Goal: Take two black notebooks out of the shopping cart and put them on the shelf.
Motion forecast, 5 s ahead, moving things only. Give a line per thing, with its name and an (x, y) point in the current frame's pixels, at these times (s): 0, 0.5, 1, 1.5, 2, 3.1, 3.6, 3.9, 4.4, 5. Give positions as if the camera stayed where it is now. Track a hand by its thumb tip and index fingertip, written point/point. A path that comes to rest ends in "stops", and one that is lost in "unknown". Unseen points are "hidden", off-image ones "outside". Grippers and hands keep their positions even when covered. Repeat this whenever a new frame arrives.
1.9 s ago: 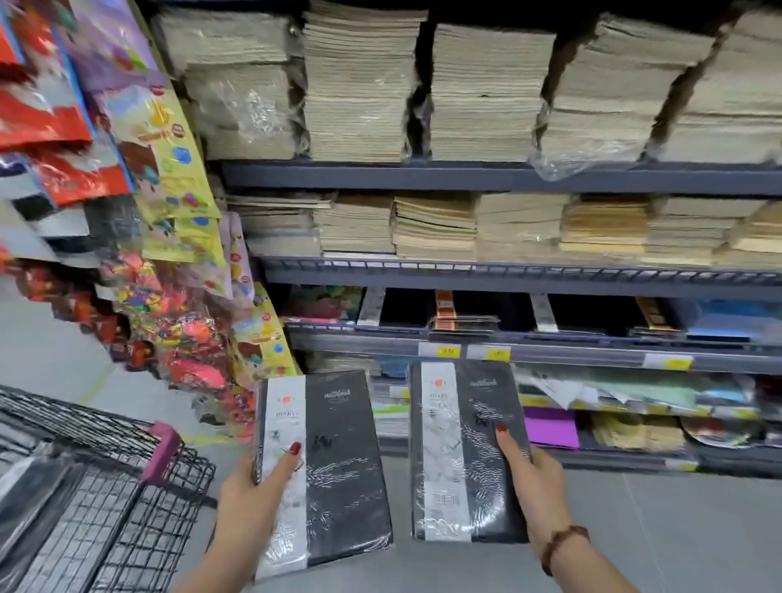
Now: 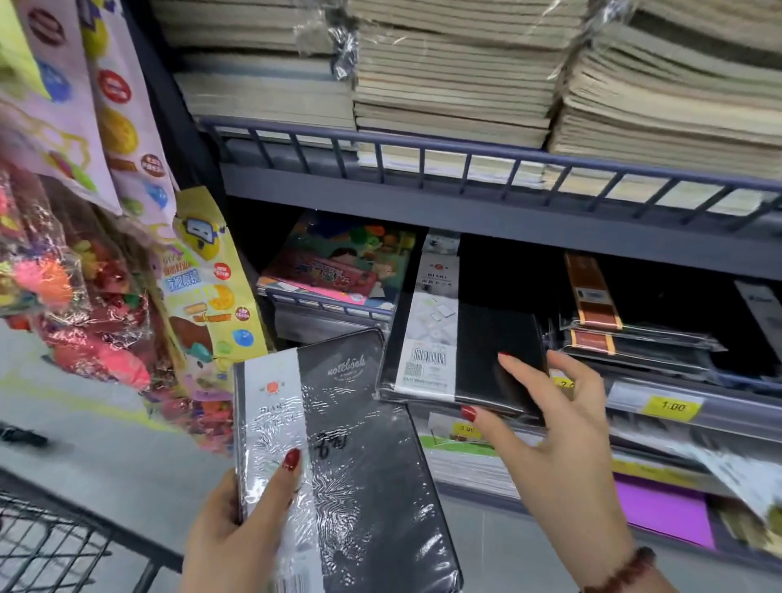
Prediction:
black notebook with white band: (466, 325) (473, 281) (475, 278) (490, 274) (490, 274) hidden hidden hidden hidden hidden
black notebook with white band: (342, 474) (341, 483) (341, 469) (362, 439) (447, 364) (463, 278) (470, 288) (470, 288) (470, 288) hidden
left hand: (304, 465)/(271, 475) (297, 462)/(293, 469) (312, 439)/(302, 441) (321, 409)/(321, 402) (415, 482)/(363, 357) (434, 323)/(409, 282) (372, 342)/(375, 287) outside unknown
right hand: (469, 419)/(490, 361) (460, 331)/(457, 297) (449, 333)/(459, 298) (430, 393)/(429, 364) (491, 369)/(511, 334) (470, 325)/(496, 270) (464, 337)/(473, 295) (299, 362)/(327, 251) unknown

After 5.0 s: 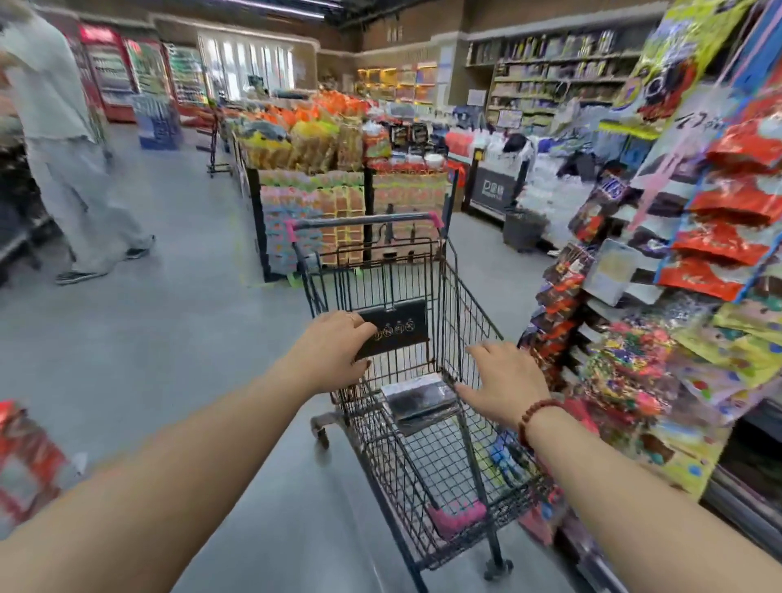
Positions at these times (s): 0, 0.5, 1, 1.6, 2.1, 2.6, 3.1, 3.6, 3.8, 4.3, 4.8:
black notebook with white band: (419, 401) (419, 401) (419, 401) (419, 401) (419, 401) (419, 401) (421, 402) (423, 409) (425, 419) (451, 445) (449, 452)
black notebook with white band: hidden hidden hidden hidden hidden hidden hidden hidden (418, 387) (420, 406) (421, 401)
left hand: (372, 353)/(378, 323) (370, 307)/(373, 285) (373, 295)/(382, 278) (381, 301)/(392, 294) (405, 335)/(417, 328) (400, 381)/(413, 371) (408, 398)/(412, 375) (410, 407)/(414, 385) (408, 407)/(416, 391) (409, 397)/(407, 394) (418, 386)/(415, 391)
right hand: (448, 378)/(462, 347) (417, 331)/(429, 308) (407, 313)/(421, 301) (409, 314)/(424, 309) (435, 351)/(451, 352) (427, 403)/(447, 407) (418, 402)/(432, 407) (424, 407)/(430, 413) (436, 409)/(435, 422) (467, 440)/(462, 441) (459, 444)/(470, 447)

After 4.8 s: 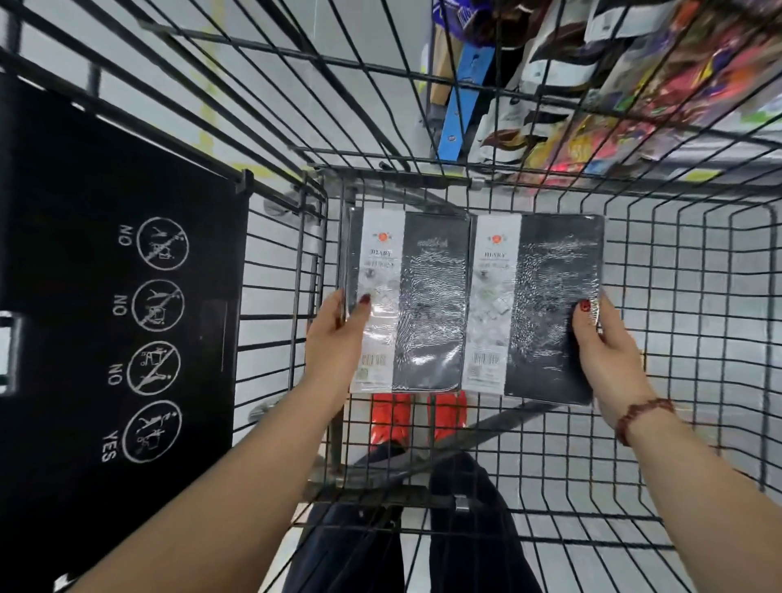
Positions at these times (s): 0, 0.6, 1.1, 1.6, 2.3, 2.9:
black notebook with white band: (534, 307) (535, 347) outside hidden hidden hidden
black notebook with white band: (409, 302) (396, 333) (586, 486) hidden hidden hidden
left hand: (375, 294)/(361, 288) (355, 319)/(328, 296) (410, 433)/(356, 299) unknown
right hand: (573, 302)/(582, 275) (601, 330)/(587, 369) unknown

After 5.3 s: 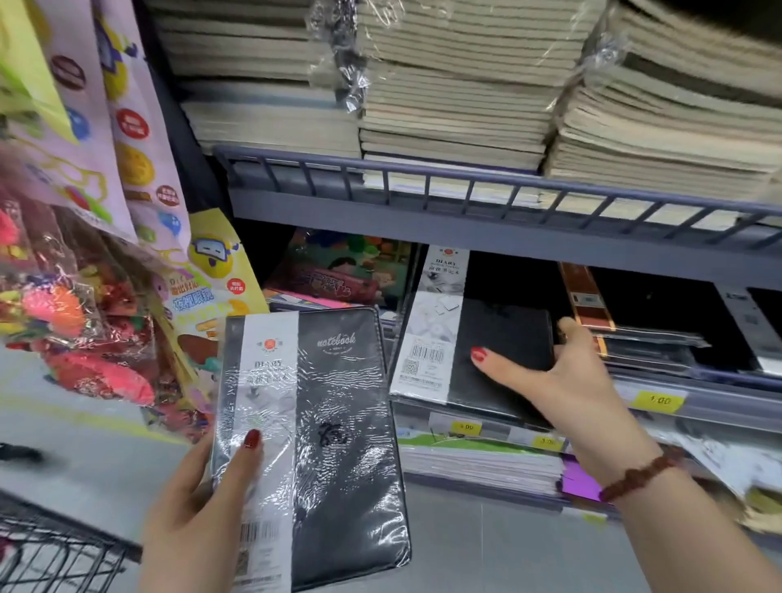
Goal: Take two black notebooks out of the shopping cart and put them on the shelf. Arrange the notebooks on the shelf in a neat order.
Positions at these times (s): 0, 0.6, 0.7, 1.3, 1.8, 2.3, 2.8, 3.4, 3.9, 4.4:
black notebook with white band: (477, 336) (469, 312) (468, 302) (473, 296) (476, 328) (476, 328) (476, 328) (476, 328) hidden hidden
black notebook with white band: (312, 450) (310, 458) (309, 462) (323, 447) (443, 375) (480, 325) (481, 281) (480, 291) stops
left hand: (252, 450)/(241, 410) (256, 445)/(244, 425) (255, 446)/(242, 426) (264, 432)/(252, 422) (406, 373)/(397, 340) (451, 392)/(415, 284) (461, 311)/(429, 287) (431, 320)/(405, 275) (469, 371)/(456, 279) outside
right hand: (471, 357)/(533, 317) (471, 370)/(479, 328) (472, 354)/(477, 318) (466, 347)/(477, 303) (492, 397)/(505, 348) (512, 395)/(537, 333) (515, 316)/(528, 274) (525, 348)/(532, 304) (690, 447)/(684, 340) unknown

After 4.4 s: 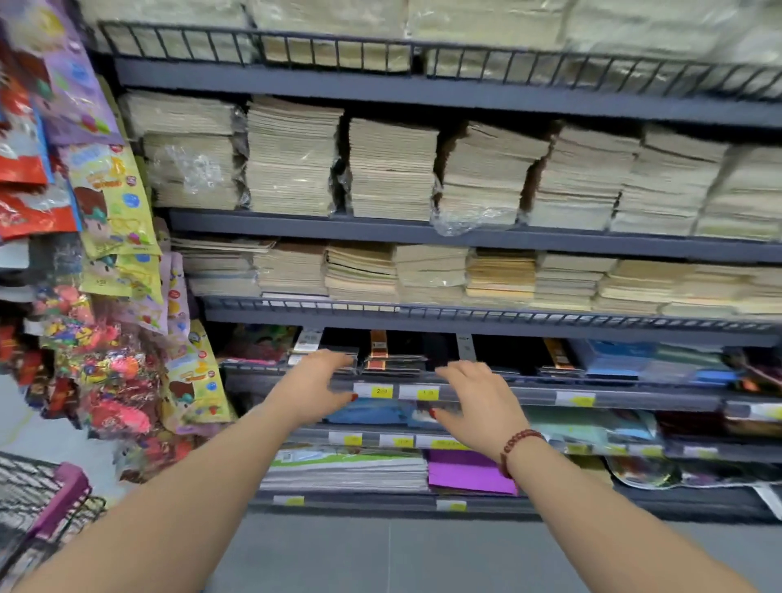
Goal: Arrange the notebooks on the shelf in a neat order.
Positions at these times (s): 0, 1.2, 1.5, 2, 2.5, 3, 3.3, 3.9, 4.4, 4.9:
left hand: (357, 391)/(354, 353) (555, 378)/(538, 351) (558, 372)/(533, 354) (550, 369)/(531, 345) (553, 373)/(534, 356) (553, 373)/(533, 355) (528, 377)/(517, 361) (415, 374)/(399, 353) (396, 372)/(374, 344) (396, 367)/(376, 347)
right hand: (427, 403)/(432, 361) (609, 374)/(610, 352) (589, 378)/(590, 361) (567, 373)/(575, 359) (571, 373)/(577, 359) (576, 377)/(579, 360) (574, 383)/(572, 363) (479, 379)/(480, 351) (409, 380)/(431, 347) (395, 366)/(423, 348)

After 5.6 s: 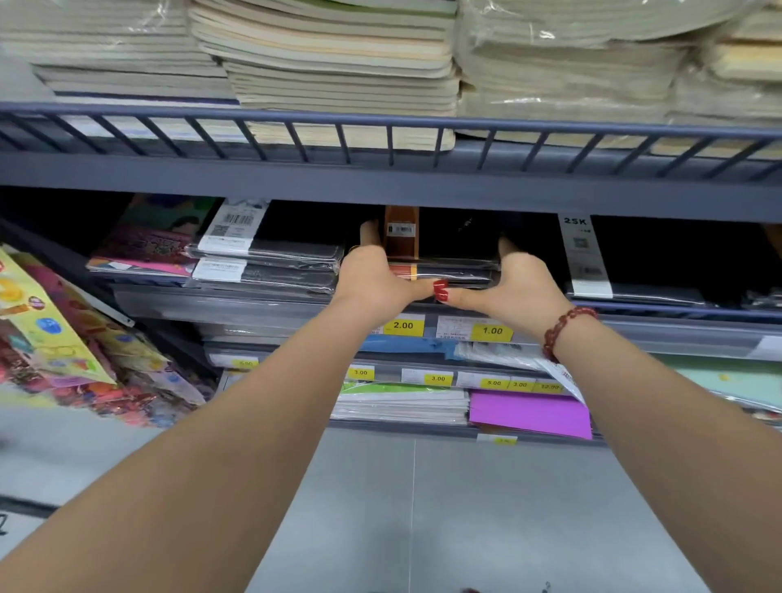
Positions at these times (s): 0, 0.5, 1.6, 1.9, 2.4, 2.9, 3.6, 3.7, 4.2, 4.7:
black notebook with white band: (275, 232) (275, 232) (275, 232) (275, 232) (275, 232) (275, 232) (275, 232) (275, 232) (275, 232) (291, 234)
stack of black notebooks with red-brown band: (440, 247) (452, 250) (469, 250) (456, 247) (459, 252) (458, 249) (462, 254) stops
left hand: (439, 279)/(377, 237) (452, 282)/(400, 224) (442, 278)/(409, 205) (434, 273)/(403, 246) (430, 269)/(404, 245) (415, 260)/(391, 260) (413, 291)/(387, 241) (401, 302)/(385, 248) (240, 313)/(185, 222) (238, 275)/(208, 249)
right hand: (435, 290)/(479, 267) (458, 298)/(481, 278) (483, 286)/(523, 226) (485, 281)/(517, 220) (499, 262)/(508, 232) (484, 288)/(510, 239) (502, 293)/(533, 229) (499, 302)/(517, 234) (338, 319)/(367, 221) (294, 290)/(349, 260)

